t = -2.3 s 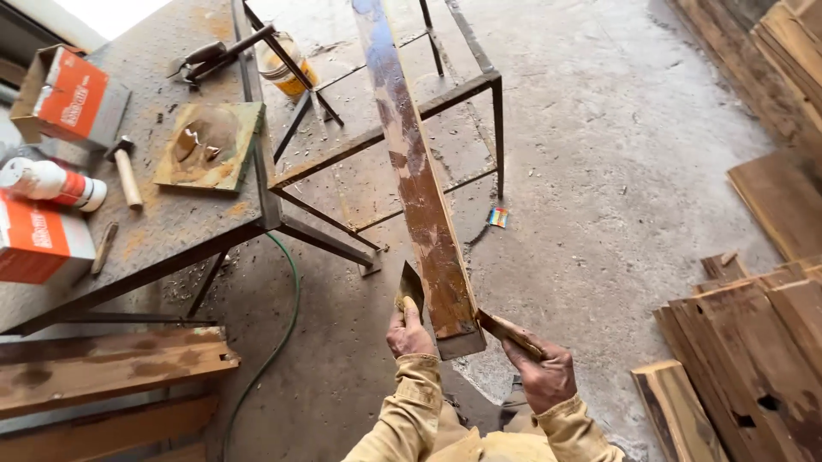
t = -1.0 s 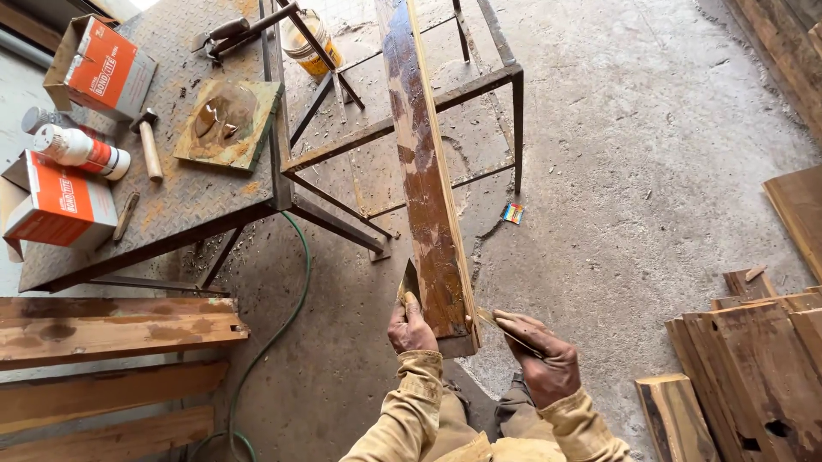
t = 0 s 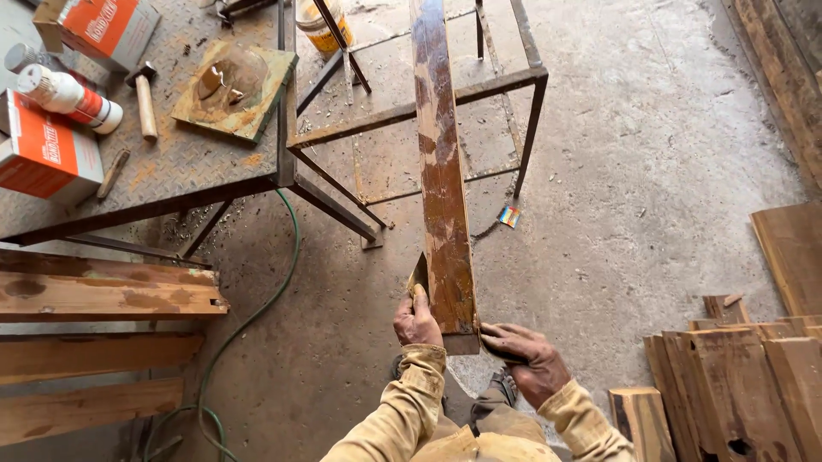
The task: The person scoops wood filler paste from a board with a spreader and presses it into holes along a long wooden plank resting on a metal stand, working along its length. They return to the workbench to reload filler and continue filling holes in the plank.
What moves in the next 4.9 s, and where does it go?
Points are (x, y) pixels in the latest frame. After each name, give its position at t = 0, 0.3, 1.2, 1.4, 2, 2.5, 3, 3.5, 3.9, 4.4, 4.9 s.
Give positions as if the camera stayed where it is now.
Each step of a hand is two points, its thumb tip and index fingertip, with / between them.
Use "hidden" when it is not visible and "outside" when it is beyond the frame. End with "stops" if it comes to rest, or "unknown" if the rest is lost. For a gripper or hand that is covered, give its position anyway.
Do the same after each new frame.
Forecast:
light paste-stained metal spreader: (419, 275) (416, 275) (413, 280) (413, 280) (412, 280) (408, 281) (402, 282) (375, 267) (327, 257) (339, 262) (341, 257)
dark metal spreader: (501, 345) (514, 341) (497, 320) (495, 313) (491, 299) (488, 283) (516, 298) (511, 359) (466, 353) (461, 351) (445, 343)
left hand: (417, 287)/(420, 285) (415, 286)/(418, 285) (411, 294)/(418, 291) (410, 294)/(414, 287) (409, 295)/(412, 287) (406, 296)/(412, 291) (399, 297)/(401, 287) (368, 278)/(379, 289) (324, 260)/(325, 252) (333, 264)/(336, 263) (336, 258)/(338, 256)
right hand: (503, 353)/(481, 335) (514, 354)/(494, 344) (492, 296)/(494, 303) (490, 287)/(489, 296) (491, 268)/(488, 277) (491, 253)/(485, 261) (536, 278)/(525, 281) (510, 358)/(518, 351) (463, 349)/(478, 345) (452, 353)/(469, 359) (434, 348)/(457, 339)

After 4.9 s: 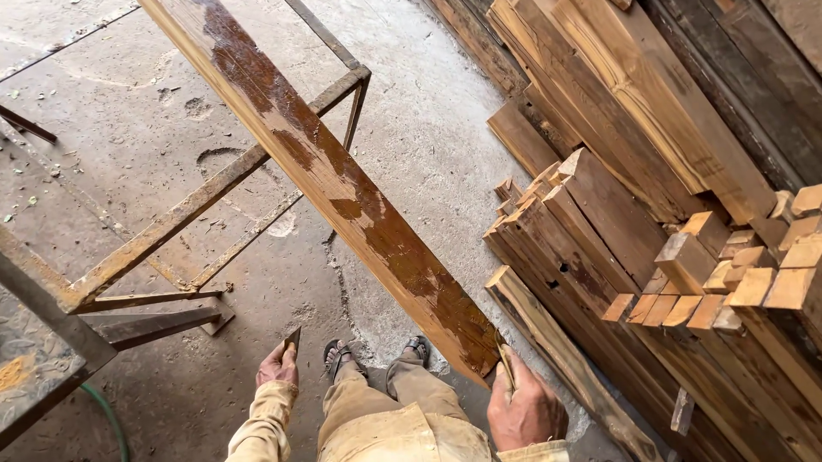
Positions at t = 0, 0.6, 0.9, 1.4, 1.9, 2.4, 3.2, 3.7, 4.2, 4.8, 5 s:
light paste-stained metal spreader: (293, 341) (295, 338) (294, 341) (296, 341) (292, 337) (291, 371) (358, 418) (348, 407) (305, 410) (276, 417) (272, 418)
dark metal spreader: (505, 359) (504, 361) (521, 353) (512, 349) (509, 350) (494, 286) (496, 307) (484, 316) (491, 296) (446, 347) (434, 366)
left hand: (291, 347)/(287, 343) (293, 342)/(290, 339) (292, 345)/(289, 342) (293, 345)/(289, 342) (291, 341)/(286, 338) (292, 377)/(284, 374) (357, 419)/(349, 415) (346, 411)/(339, 406) (306, 413)/(301, 408) (275, 422)/(272, 416) (272, 424)/(269, 417)
right hand: (501, 372)/(510, 348) (507, 370)/(507, 348) (522, 361)/(530, 343) (513, 362)/(526, 346) (508, 355)/(500, 339) (498, 295)/(493, 288) (495, 319)/(482, 298) (500, 325)/(476, 308) (499, 301)/(485, 290) (462, 364)/(455, 342) (450, 388)/(442, 357)

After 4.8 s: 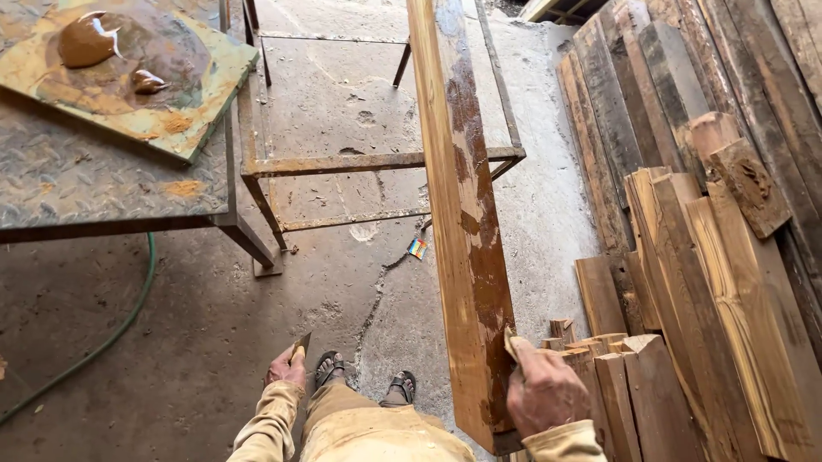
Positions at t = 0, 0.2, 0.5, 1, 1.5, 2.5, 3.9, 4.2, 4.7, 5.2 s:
light paste-stained metal spreader: (302, 346) (298, 345) (299, 345) (299, 350) (319, 354) (335, 396) (345, 405) (347, 400) (379, 393) (342, 361)
dark metal spreader: (511, 345) (499, 353) (529, 348) (511, 337) (513, 343) (564, 315) (576, 318) (567, 314) (591, 323) (608, 300)
left hand: (301, 350)/(297, 345) (298, 350)/(294, 344) (298, 349)/(293, 344) (299, 354)/(294, 349) (320, 359)/(315, 354) (336, 398)/(328, 393) (347, 405)/(337, 400) (350, 401)/(339, 397) (380, 397)/(368, 393) (328, 363)/(334, 357)
right hand: (520, 364)/(520, 345) (505, 376)/(508, 349) (534, 355)/(525, 345) (521, 352)/(515, 328) (530, 362)/(515, 341) (569, 320)/(550, 309) (582, 326)/(570, 312) (572, 324)/(562, 308) (589, 334)/(578, 323) (621, 307)/(611, 287)

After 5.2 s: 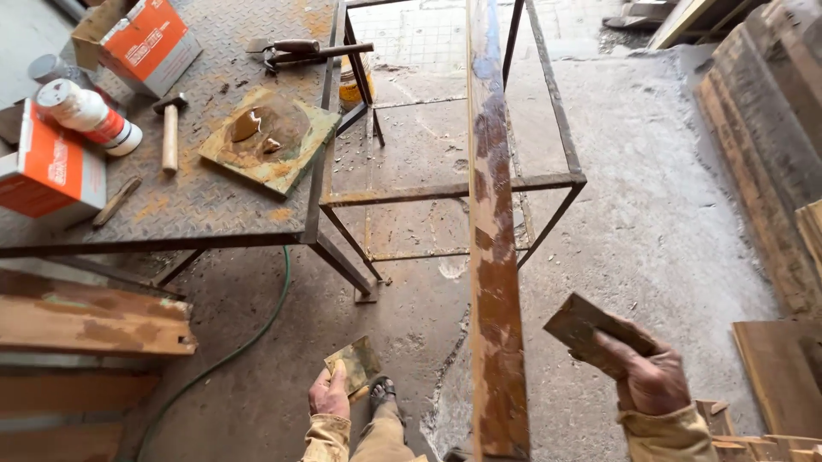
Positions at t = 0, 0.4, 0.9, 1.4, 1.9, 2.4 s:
light paste-stained metal spreader: (353, 366) (334, 365) (358, 424) (407, 393) (405, 437) hidden
dark metal spreader: (596, 334) (613, 335) (658, 354) (625, 277) (537, 195) (530, 213)
left hand: (339, 365)/(348, 362) (330, 356)/(338, 354) (358, 397)/(356, 394) (402, 398)/(400, 410) (403, 452)/(398, 446) unknown
right hand: (608, 342)/(603, 319) (619, 345)/(620, 339) (664, 354)/(655, 348) (630, 277)/(621, 274) (540, 199)/(536, 200) (529, 218)/(522, 201)

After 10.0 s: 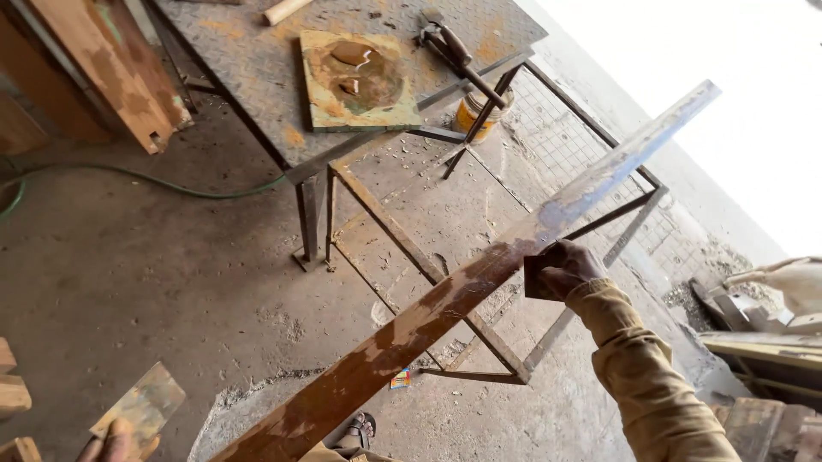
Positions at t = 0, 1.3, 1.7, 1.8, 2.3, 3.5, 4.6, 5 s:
light paste-stained metal spreader: hidden hidden (160, 402) (161, 408) (144, 421) (161, 238) (322, 101) (340, 88)
dark metal spreader: (545, 276) (537, 296) (530, 354) (520, 360) (461, 365) (294, 286) (374, 145) (384, 127)
right hand: (543, 272)/(540, 260) (562, 289)/(556, 284) (544, 353)/(545, 340) (538, 359)/(538, 348) (490, 369)/(474, 353) (307, 281)/(315, 278) (380, 139)/(383, 145) (385, 118)/(389, 126)

